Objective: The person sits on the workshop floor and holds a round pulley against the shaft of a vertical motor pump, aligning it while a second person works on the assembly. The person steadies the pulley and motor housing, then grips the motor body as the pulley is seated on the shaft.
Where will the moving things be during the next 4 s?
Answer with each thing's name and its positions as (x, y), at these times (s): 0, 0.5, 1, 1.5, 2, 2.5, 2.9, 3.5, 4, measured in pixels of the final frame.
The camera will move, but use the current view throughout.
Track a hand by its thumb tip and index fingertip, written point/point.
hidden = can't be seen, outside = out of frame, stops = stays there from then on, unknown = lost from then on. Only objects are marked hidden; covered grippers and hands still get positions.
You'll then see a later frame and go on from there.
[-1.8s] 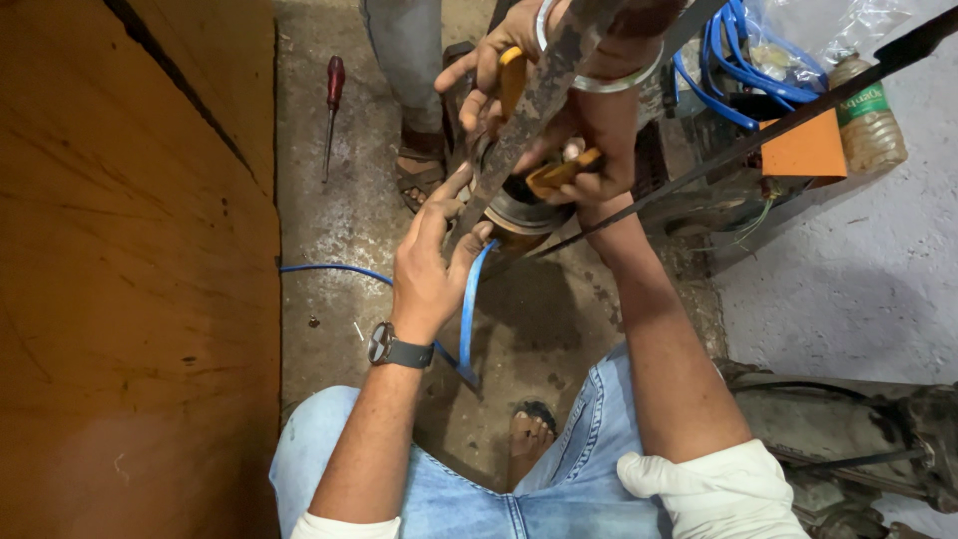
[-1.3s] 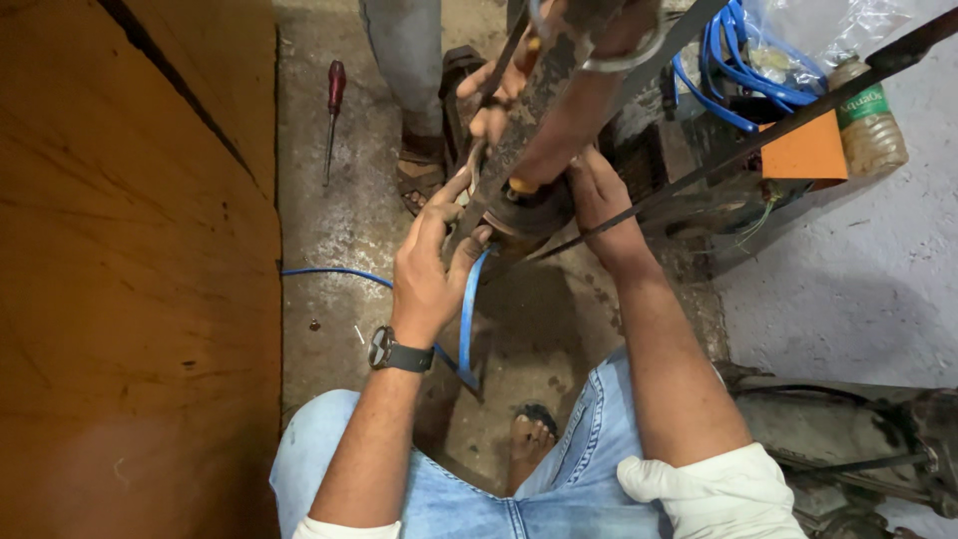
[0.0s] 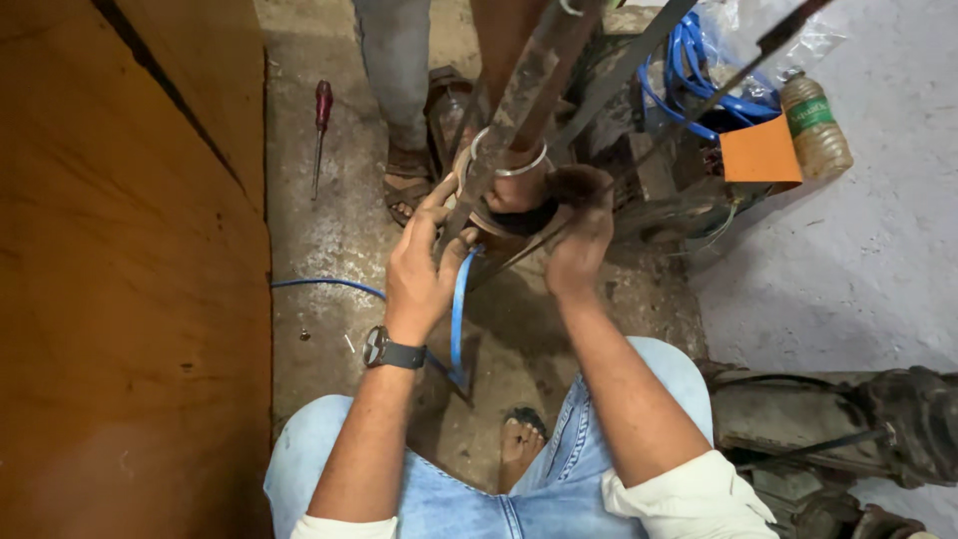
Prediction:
thin dark metal tie strap with threaded end: (681, 126) (656, 137) stops
rusty flat metal tie strap with threaded end: (506, 117) (502, 135) stops
right hand: (596, 205)/(565, 181) (590, 196)/(574, 170) (594, 203)/(579, 167) (588, 208)/(571, 171) (587, 210)/(575, 176) (593, 205)/(584, 196) (592, 205)/(592, 160) (592, 208)/(581, 161) (591, 206)/(581, 160)

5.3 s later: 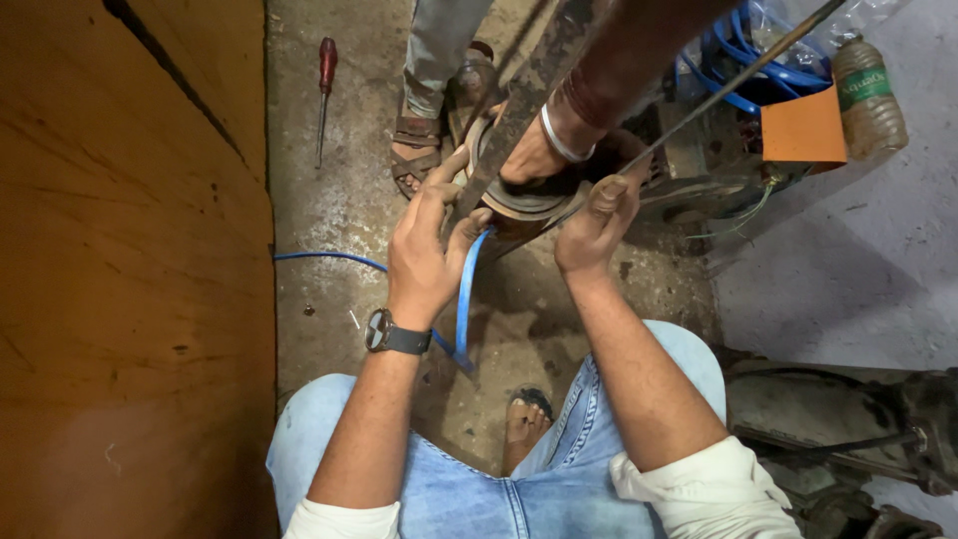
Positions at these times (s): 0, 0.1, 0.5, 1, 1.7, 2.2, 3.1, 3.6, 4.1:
thin dark metal tie strap with threaded end: (698, 111) (697, 111) (696, 112) (714, 145) (722, 145) (708, 151) stops
right hand: (615, 186)/(606, 131) (616, 188)/(606, 132) (613, 195)/(618, 125) (621, 191)/(608, 134) (632, 139)/(604, 125) (570, 161)/(569, 117) (518, 157)/(499, 146) (518, 159)/(492, 147) (534, 163)/(511, 142)

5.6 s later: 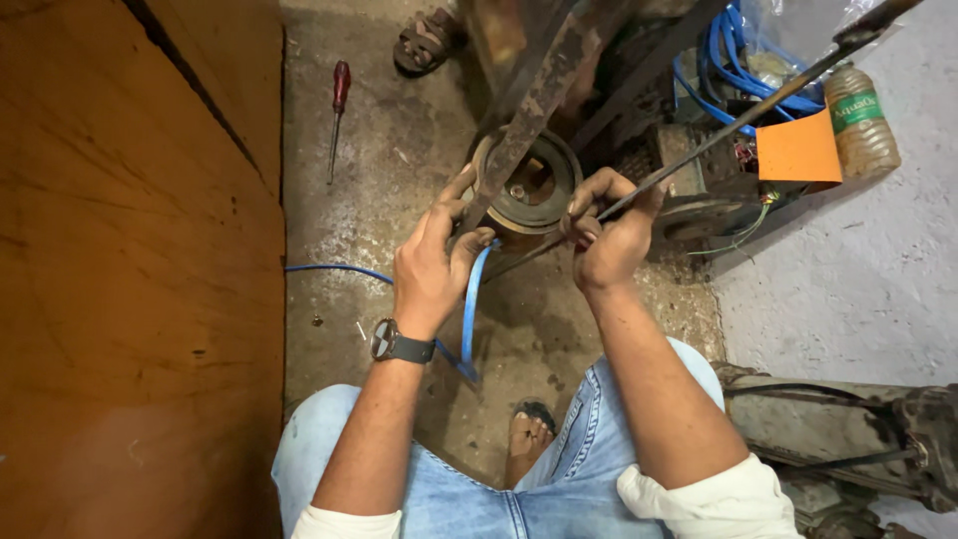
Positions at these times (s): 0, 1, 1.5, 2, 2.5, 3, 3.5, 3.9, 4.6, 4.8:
thin dark metal tie strap with threaded end: (711, 141) (762, 146) (756, 150) (753, 150) (716, 141) (726, 153) (740, 155) (745, 166) stops
rusty flat metal tie strap with threaded end: (533, 112) (548, 80) (501, 89) (501, 109) (503, 114) (502, 118) (503, 111) (503, 109) (513, 112) (518, 113)
rusty cylindrical pump body with flange: hidden hidden hidden (662, 20) (576, 68) (550, 85) (555, 89) (557, 92) (564, 95) (569, 96)
left hand: (485, 229)/(464, 204) (510, 155)/(470, 105) (522, 162)/(478, 48) (493, 149)/(456, 27) (512, 163)/(460, 29) (508, 162)/(474, 37) (506, 154)/(476, 51) (514, 153)/(476, 57) (514, 175)/(476, 60) (515, 182)/(478, 62)
right hand: (674, 187)/(584, 215) (691, 189)/(627, 100) (668, 168)/(653, 54) (618, 134)/(619, 72) (585, 209)/(590, 139) (589, 203)/(618, 128) (582, 211)/(612, 115) (590, 218)/(610, 126) (588, 216)/(626, 120) (592, 220)/(618, 126)

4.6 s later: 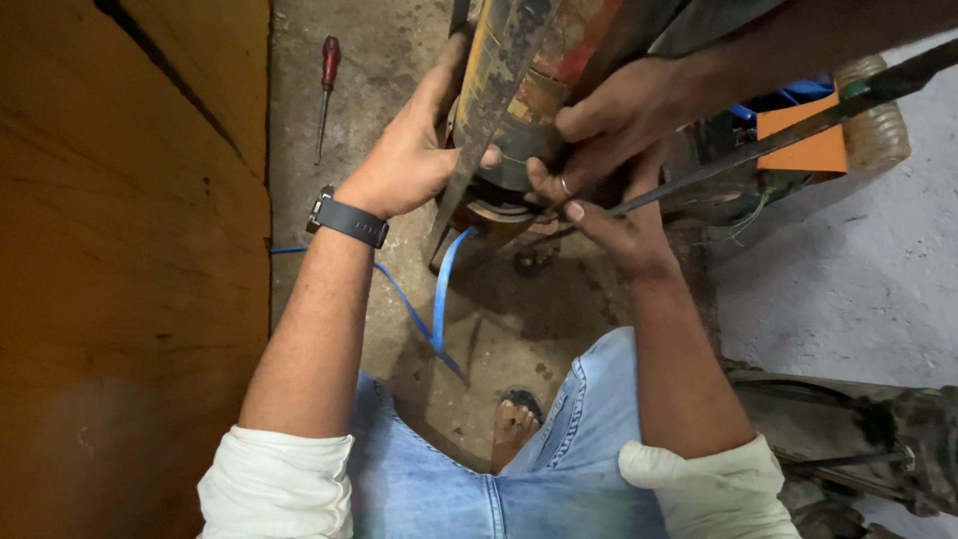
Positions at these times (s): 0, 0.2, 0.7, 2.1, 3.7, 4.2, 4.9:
thin dark metal tie strap with threaded end: (733, 159) (733, 160) (723, 151) (727, 129) (709, 143) (700, 159) (687, 182)
rusty flat metal tie strap with threaded end: (497, 93) (501, 94) (503, 107) (512, 73) (502, 88) (495, 99) (507, 105)
rusty cylindrical pump body with flange: (551, 75) (557, 76) (566, 84) (587, 67) (573, 85) (571, 83) (577, 101)
left hand: (497, 159)/(459, 36) (498, 167)/(461, 38) (472, 162)/(465, 45) (460, 213)/(444, 184) (464, 206)/(444, 178) (455, 205)/(442, 179) (446, 221)/(437, 190)
right hand: (572, 205)/(615, 103) (576, 209)/(607, 109) (577, 229)/(656, 91) (548, 188)/(645, 103) (844, 66)/(944, 47) unknown

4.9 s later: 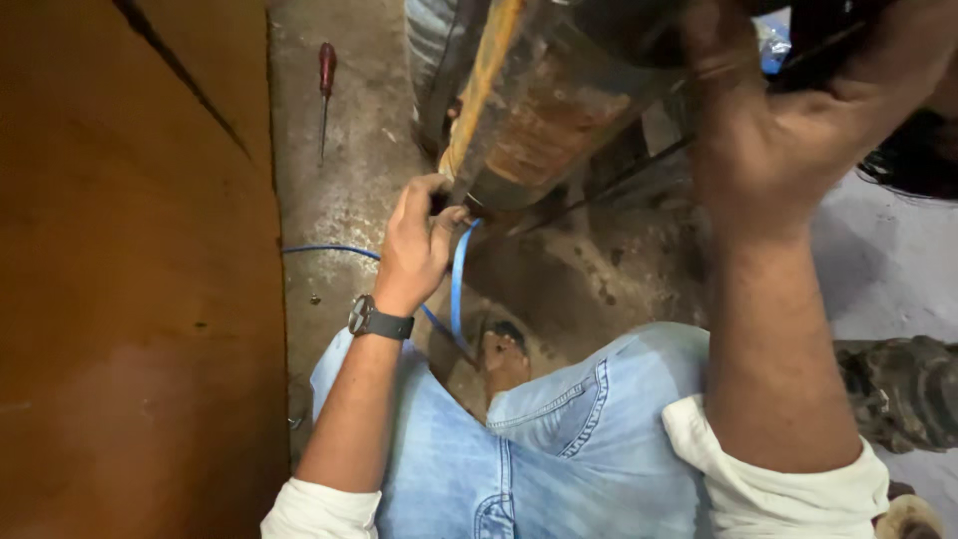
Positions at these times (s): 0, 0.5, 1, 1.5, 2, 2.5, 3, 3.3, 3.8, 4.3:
thin dark metal tie strap with threaded end: (666, 153) (653, 154) (659, 137) (626, 138) (659, 123) (672, 105) (645, 108) (653, 109) (641, 80) (631, 85)
rusty flat metal tie strap with threaded end: (501, 97) (478, 87) (456, 86) (476, 186) (482, 116) (487, 91) (489, 93) (485, 93) stops
rusty cylindrical pump body with flange: (566, 90) (544, 69) (539, 53) (560, 86) (577, 58) (573, 51) (565, 57) (562, 66) (560, 63) (548, 67)
left hand: (450, 209)/(440, 180) (450, 208)/(437, 183) (451, 195)/(438, 163) (541, 40)/outside (595, 42)/outside (600, 42)/outside (631, 27)/outside (629, 24)/outside (632, 15)/outside (625, 15)/outside
right hand: (694, 36)/outside (688, 18)/outside (707, 68)/(726, 17) (737, 81)/(816, 23) (772, 69)/outside (766, 29)/outside outside outside (696, 0)/outside outside

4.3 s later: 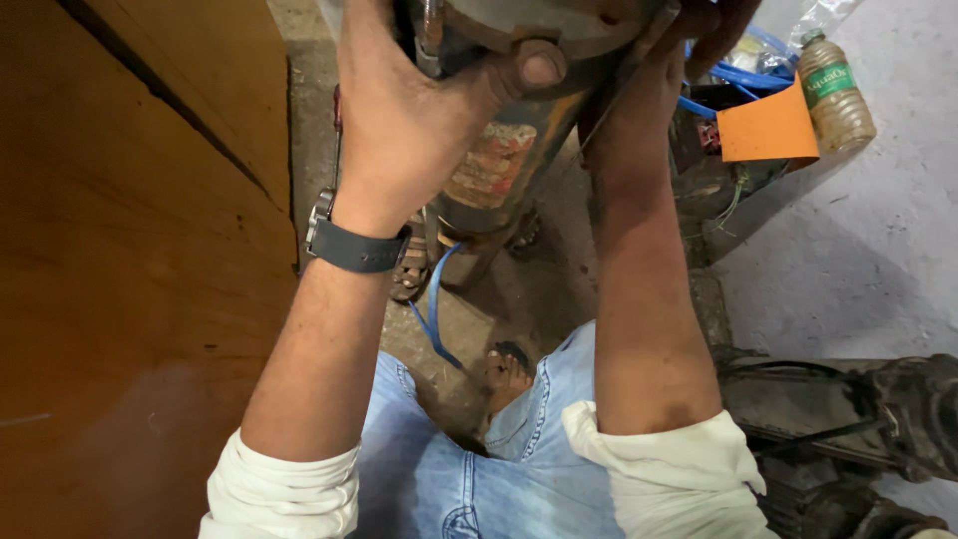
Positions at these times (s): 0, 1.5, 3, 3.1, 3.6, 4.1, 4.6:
thin dark metal tie strap with threaded end: (606, 112) (587, 128) (596, 134) (590, 129) (588, 132) hidden hidden
rusty flat metal tie strap with threaded end: (430, 142) (439, 132) (434, 127) (442, 102) (440, 135) (447, 114) (445, 119)
rusty cylindrical pump body with flange: (512, 105) (522, 96) (523, 93) (531, 81) (532, 80) (539, 66) (532, 72)
left hand: (549, 65)/outside (556, 73)/outside (521, 64)/outside (490, 83)/(395, 11) (423, 114)/(444, 131) (439, 102)/(449, 103) (434, 110)/(442, 104)
right hand: (687, 20)/outside (618, 122)/(583, 145) (680, 82)/(680, 36) (697, 73)/(714, 5) (658, 88)/(690, 13) (647, 95)/(673, 13) (650, 97)/(670, 13)

